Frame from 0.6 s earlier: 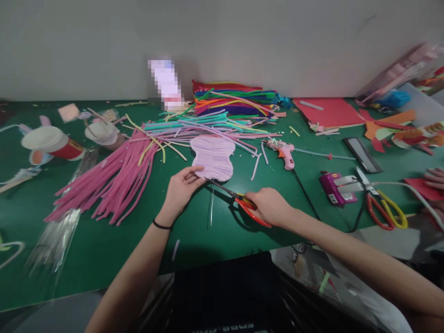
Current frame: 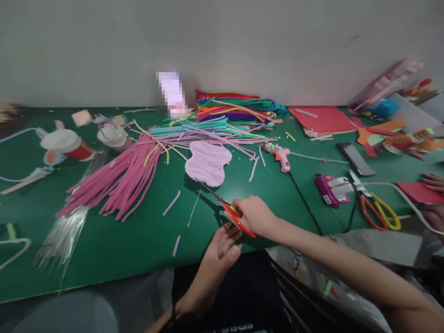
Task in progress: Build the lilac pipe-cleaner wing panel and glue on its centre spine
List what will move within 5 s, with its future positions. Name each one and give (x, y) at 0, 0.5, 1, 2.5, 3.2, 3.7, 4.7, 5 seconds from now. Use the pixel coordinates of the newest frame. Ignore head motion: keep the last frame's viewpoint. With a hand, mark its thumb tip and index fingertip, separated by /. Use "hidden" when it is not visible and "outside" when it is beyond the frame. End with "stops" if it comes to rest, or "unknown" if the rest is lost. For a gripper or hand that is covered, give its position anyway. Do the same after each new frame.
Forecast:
lilac pipe-cleaner wing panel: (207, 164) (207, 164) (207, 164) (206, 171) (207, 172) (205, 173) (203, 178) (201, 175)
scissors with red and yellow handles: (224, 203) (218, 208) (217, 205) (222, 215) (226, 209) (228, 210) (234, 211) (235, 197)
left hand: (235, 245)/(232, 225) (243, 226)/(237, 211) (239, 225)/(233, 214) (192, 185)/(193, 190) (196, 189)/(194, 190) stops
right hand: (228, 214)/(237, 218) (227, 221)/(231, 222) (228, 221)/(230, 222) (224, 229)/(239, 224) (225, 219)/(241, 212) (227, 218)/(240, 210) (231, 228)/(247, 215) (234, 213)/(248, 202)

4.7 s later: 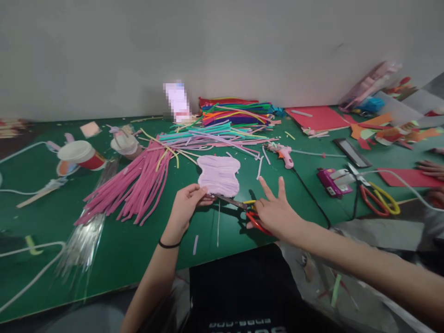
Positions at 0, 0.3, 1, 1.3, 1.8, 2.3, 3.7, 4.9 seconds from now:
lilac pipe-cleaner wing panel: (219, 176) (217, 173) (218, 173) (219, 173) (219, 173) (218, 177) (215, 172) (220, 147)
scissors with red and yellow handles: (246, 207) (246, 193) (238, 204) (237, 204) (238, 206) (237, 212) (264, 187) (259, 178)
left hand: (210, 189)/(205, 194) (208, 187)/(207, 191) (207, 187)/(210, 190) (206, 189)/(209, 189) (206, 188)/(209, 190) (203, 190)/(209, 194) (201, 186)/(201, 188) (216, 177)/(216, 178)
right hand: (245, 223)/(259, 210) (247, 208)/(258, 198) (239, 218)/(249, 209) (238, 217)/(246, 207) (238, 216)/(248, 213) (239, 221)/(250, 217) (264, 198)/(270, 197) (223, 163)/(219, 164)

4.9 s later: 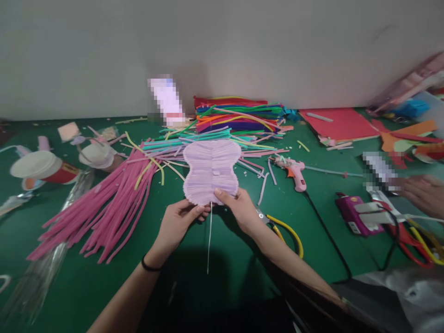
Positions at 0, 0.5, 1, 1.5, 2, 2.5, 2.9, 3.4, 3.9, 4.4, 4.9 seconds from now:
lilac pipe-cleaner wing panel: (211, 172) (214, 168) (200, 176) (181, 174) (161, 173) (167, 174) (157, 174) (159, 184) (170, 185) (168, 184) (150, 189)
left hand: (206, 207)/(207, 207) (206, 206)/(207, 207) (201, 202)/(204, 208) (193, 195)/(195, 198) (191, 199)/(192, 204) (195, 201)/(192, 201) (197, 202)/(193, 201) (195, 203)/(190, 196) (200, 207)/(197, 199) (200, 207)/(196, 198) (203, 210)/(203, 200)
right hand: (216, 192)/(212, 188) (215, 193)/(211, 189) (213, 198)/(210, 200) (201, 211)/(202, 203) (198, 210)/(197, 207) (201, 210)/(200, 205) (200, 207)/(200, 202) (203, 207)/(202, 208) (206, 207)/(205, 210) (206, 206)/(206, 212) (206, 209)/(203, 208)

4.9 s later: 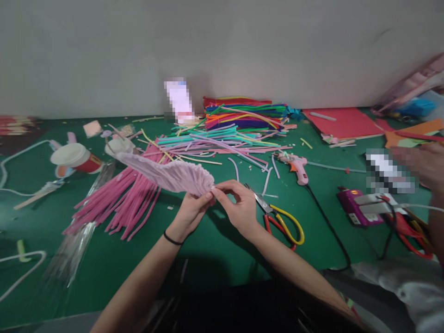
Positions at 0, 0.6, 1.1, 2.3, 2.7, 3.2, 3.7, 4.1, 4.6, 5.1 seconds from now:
lilac pipe-cleaner wing panel: (170, 173) (211, 204) stops
left hand: (214, 193)/(213, 186) (187, 210)/(190, 206) (224, 225)/(232, 204) stops
right hand: (217, 192)/(214, 191) (237, 229)/(232, 228) (241, 230)/(234, 228) (236, 228)/(231, 229) (235, 230)/(231, 231) (236, 230)/(232, 230) (233, 233)/(231, 231) (234, 231)/(230, 230) stops

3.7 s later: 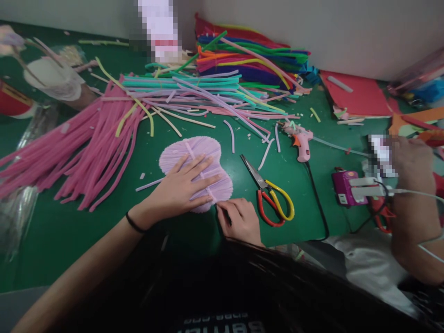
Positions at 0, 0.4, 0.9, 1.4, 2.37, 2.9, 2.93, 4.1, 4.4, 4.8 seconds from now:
lilac pipe-cleaner wing panel: (196, 172) (196, 172) (196, 172) (196, 172) (196, 172) (196, 172) (196, 172) (208, 173) (192, 145) hidden
right hand: (221, 207)/(218, 205) (222, 205)/(217, 204) (221, 206)/(216, 203) (224, 204)/(217, 203) (227, 204)/(221, 202) (225, 205)/(217, 203) (225, 205)/(217, 203) (231, 207)/(229, 209) (238, 185)/(238, 187) (253, 59)/(250, 83)

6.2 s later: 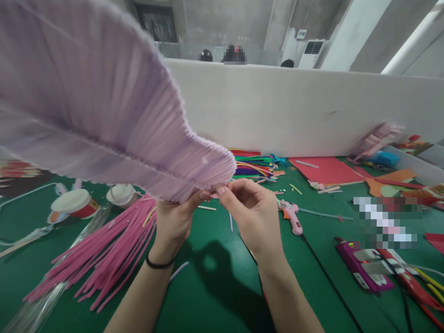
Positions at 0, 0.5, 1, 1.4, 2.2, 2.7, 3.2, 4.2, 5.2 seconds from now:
lilac pipe-cleaner wing panel: (108, 118) (120, 122) (122, 122) (126, 122) (157, 134) (197, 168) (206, 200) (207, 230) (217, 221)
left hand: (211, 190)/(202, 184) (214, 189)/(204, 183) (211, 185)/(199, 178) (215, 187)/(201, 179) (216, 184)/(204, 176) (201, 200)/(203, 181) (201, 214)/(203, 204) (199, 218)/(197, 205) (196, 221)/(200, 219)
right hand: (218, 188)/(221, 196) (219, 187)/(221, 195) (222, 181)/(221, 179) (223, 183)/(224, 186) (221, 180)/(222, 182) (232, 179)/(225, 177) (220, 211)/(225, 207) (214, 223)/(213, 217) (226, 216)/(224, 213)

